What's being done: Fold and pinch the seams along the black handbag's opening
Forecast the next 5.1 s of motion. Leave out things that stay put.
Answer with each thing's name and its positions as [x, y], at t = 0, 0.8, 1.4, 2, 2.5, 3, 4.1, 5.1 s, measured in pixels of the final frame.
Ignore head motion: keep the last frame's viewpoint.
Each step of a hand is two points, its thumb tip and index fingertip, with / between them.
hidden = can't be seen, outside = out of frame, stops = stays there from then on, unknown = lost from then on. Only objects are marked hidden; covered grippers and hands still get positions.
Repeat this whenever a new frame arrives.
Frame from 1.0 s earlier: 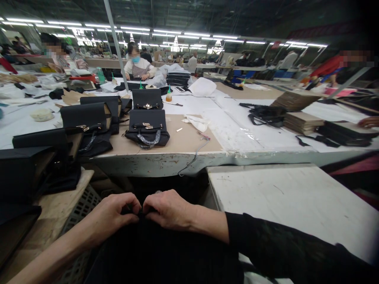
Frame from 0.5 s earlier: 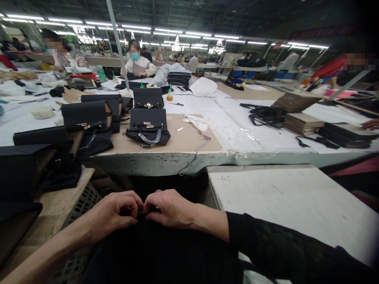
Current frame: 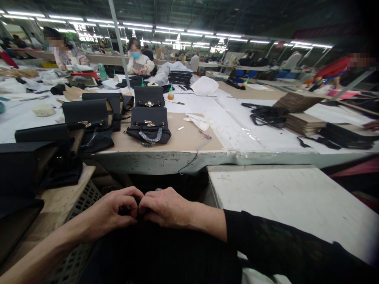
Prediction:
black fabric handbag body: [165, 254] [165, 252] [166, 252] [166, 249] [164, 249] [160, 249] [155, 245] [156, 255]
left hand: [136, 218]/[132, 222] [138, 215]/[141, 216] [137, 214]/[138, 214] [143, 212]/[137, 205] [142, 214]/[140, 213] [128, 226]/[133, 211] [138, 207]/[132, 221] [118, 239]/[124, 232]
right hand: [146, 217]/[142, 213] [147, 216]/[144, 215] [148, 215]/[147, 210] [148, 217]/[145, 206] [153, 217]/[153, 223] [137, 221]/[143, 219] [147, 208]/[149, 214] [149, 213]/[140, 213]

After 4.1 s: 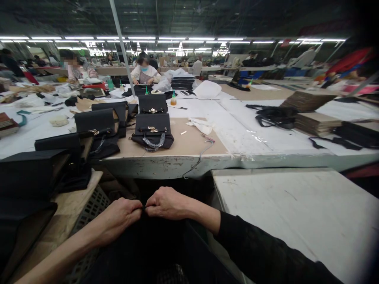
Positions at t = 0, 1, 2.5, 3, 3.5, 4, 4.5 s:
black fabric handbag body: [157, 248] [158, 258] [161, 254] [170, 255] [174, 256] [183, 259] [181, 258]
left hand: [142, 210]/[135, 224] [122, 240]/[128, 235] unknown
right hand: [149, 212]/[152, 217] [151, 216]/[143, 216] [148, 225]/[142, 225] [161, 229]/[153, 231] [153, 226]/[149, 225] [152, 232]/[145, 231] [172, 225]/[171, 227]

